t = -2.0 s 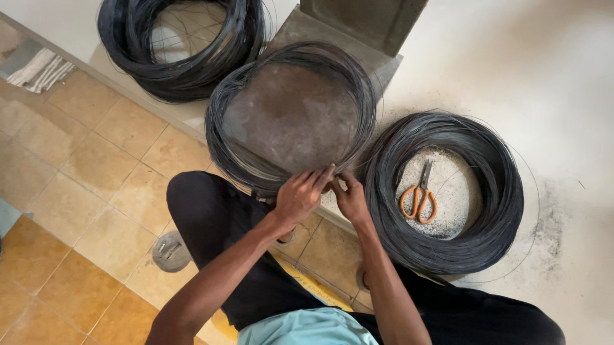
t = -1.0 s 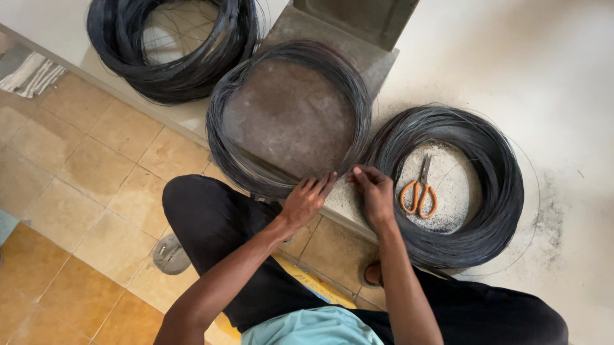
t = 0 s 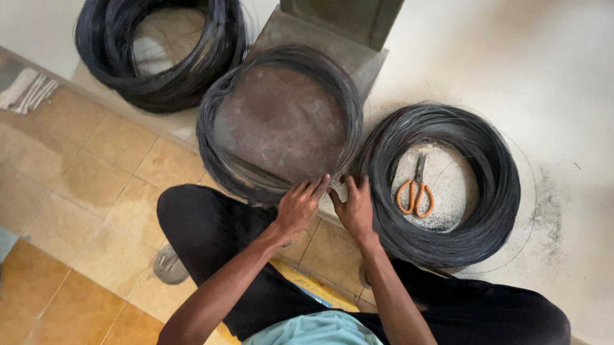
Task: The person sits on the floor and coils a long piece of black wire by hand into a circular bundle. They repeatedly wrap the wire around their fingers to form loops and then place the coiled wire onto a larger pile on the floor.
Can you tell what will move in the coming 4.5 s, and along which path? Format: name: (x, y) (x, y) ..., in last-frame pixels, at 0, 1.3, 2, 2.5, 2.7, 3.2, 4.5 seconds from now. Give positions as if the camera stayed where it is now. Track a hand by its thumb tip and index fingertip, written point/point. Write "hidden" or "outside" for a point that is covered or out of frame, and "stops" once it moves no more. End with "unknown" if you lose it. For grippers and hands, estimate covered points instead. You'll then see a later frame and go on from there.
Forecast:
left hand: (314, 200)/(328, 178) (320, 195)/(322, 184) (322, 190)/(324, 172) (325, 196)/(323, 177) (325, 192)/(324, 177) (324, 195)/(325, 178) (330, 198)/(310, 164)
right hand: (330, 190)/(340, 181) (329, 181)/(327, 189) (335, 192)/(332, 205) (322, 188)/(323, 182) (323, 187)/(324, 184) (332, 185)/(329, 191) (338, 178)/(333, 194)

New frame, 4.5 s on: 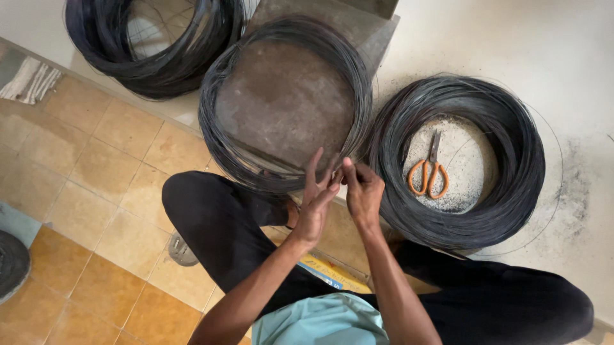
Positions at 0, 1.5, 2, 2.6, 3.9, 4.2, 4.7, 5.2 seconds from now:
thin black wire coil: (285, 103) (285, 79) (285, 83) (284, 82) (287, 85) (289, 84) (289, 94) (288, 106)
left hand: (336, 185)/(315, 148) (304, 155)/(324, 135) (305, 160)/(327, 138) (304, 163)/(323, 140) (308, 162)/(326, 141) (309, 159)/(329, 139) (350, 170)/(341, 143) (334, 174)/(330, 161)
right hand: (345, 161)/(340, 178) (348, 154)/(342, 156) (342, 161)/(342, 159) (339, 163)/(340, 162) (346, 159)/(344, 161) (347, 161)/(343, 160) (346, 155)/(341, 154) (342, 156)/(341, 161)

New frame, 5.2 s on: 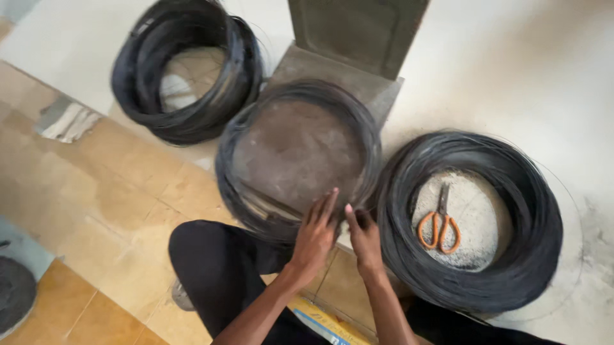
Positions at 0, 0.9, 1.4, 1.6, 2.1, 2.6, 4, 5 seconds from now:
thin black wire coil: (298, 160) (351, 178) (321, 135) (275, 113) (195, 71) (196, 79) stops
left hand: (341, 226)/(338, 212) (266, 174)/(262, 159) (213, 139)/(196, 138) (172, 123)/(155, 119) (119, 98)/(105, 98) (146, 105)/(142, 107) (398, 235)/(416, 233) (395, 245)/(411, 241)
right hand: (350, 208)/(349, 212) (410, 208)/(410, 215) (385, 180)/(387, 167) (334, 136)/(336, 122) (239, 57)/(246, 48) (256, 104)/(260, 93) (439, 254)/(449, 241) (428, 265)/(426, 257)

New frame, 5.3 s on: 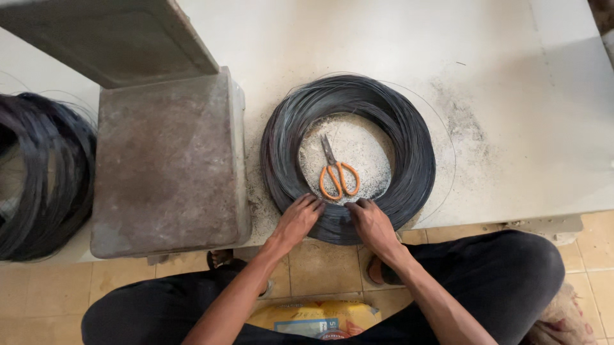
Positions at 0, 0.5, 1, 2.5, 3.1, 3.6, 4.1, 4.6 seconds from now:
thick black wire coil: (347, 159) (347, 159) (347, 158) (354, 157) (349, 150) (349, 146) (349, 152) (352, 153)
left hand: (320, 217)/(322, 210) (318, 218)/(321, 213) (305, 143)/(293, 126) (289, 119)/(282, 114) (291, 125)/(282, 116) (290, 124)/(280, 117) (288, 128)/(279, 119) (288, 129)/(279, 118)
right hand: (352, 215)/(347, 209) (421, 166)/(465, 153) (425, 154)/(427, 156) (403, 171)/(414, 178) (395, 166)/(407, 173) (389, 179)/(396, 179) (385, 185)/(396, 173) (387, 184)/(392, 175)

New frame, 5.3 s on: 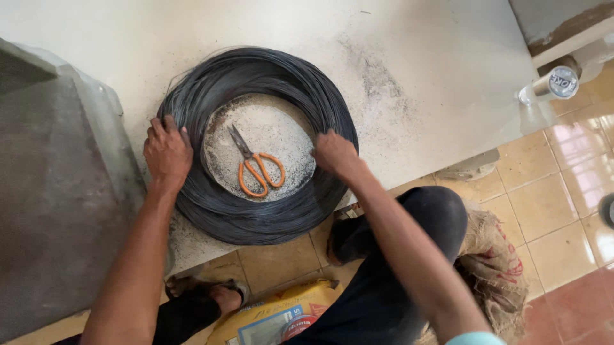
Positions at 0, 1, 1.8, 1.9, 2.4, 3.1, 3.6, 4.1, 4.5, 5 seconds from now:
left hand: (183, 130)/(168, 120) (184, 129)/(168, 119) (183, 127)/(165, 116) (182, 127)/(163, 114) (201, 90)/(181, 65) (222, 63)/(216, 56) (234, 72)/(208, 28) (323, 198)/(312, 180) (331, 185)/(317, 180) (329, 188)/(317, 181)
right hand: (314, 156)/(322, 148) (316, 141)/(322, 125) (323, 114)/(335, 106) (314, 116)/(332, 102) (325, 122)/(338, 104) (319, 113)/(336, 96) (325, 108)/(329, 93) (324, 107)/(327, 97) (321, 105)/(328, 92) (323, 116)/(333, 97)

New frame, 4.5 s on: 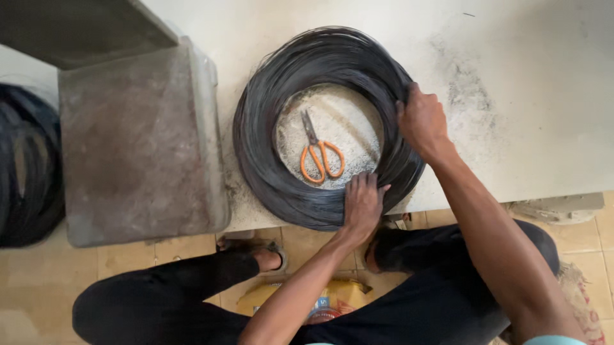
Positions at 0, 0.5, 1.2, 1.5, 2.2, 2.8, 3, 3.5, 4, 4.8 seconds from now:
left hand: (390, 187)/(377, 179) (387, 189)/(376, 180) (288, 116)/(237, 95) (289, 120)/(243, 97) (286, 121)/(246, 97) (286, 118)/(246, 95) (285, 118)/(246, 95) (282, 151)/(276, 131) (282, 187)/(282, 178) (268, 180)/(271, 176)
right hand: (399, 104)/(410, 92) (398, 117)/(413, 99) (380, 131)/(432, 103) (382, 131)/(431, 103) (384, 131)/(430, 104) (383, 131)/(430, 104) (382, 132)/(429, 105) (360, 136)/(400, 97) (358, 196)/(362, 188) (359, 196)/(361, 186)

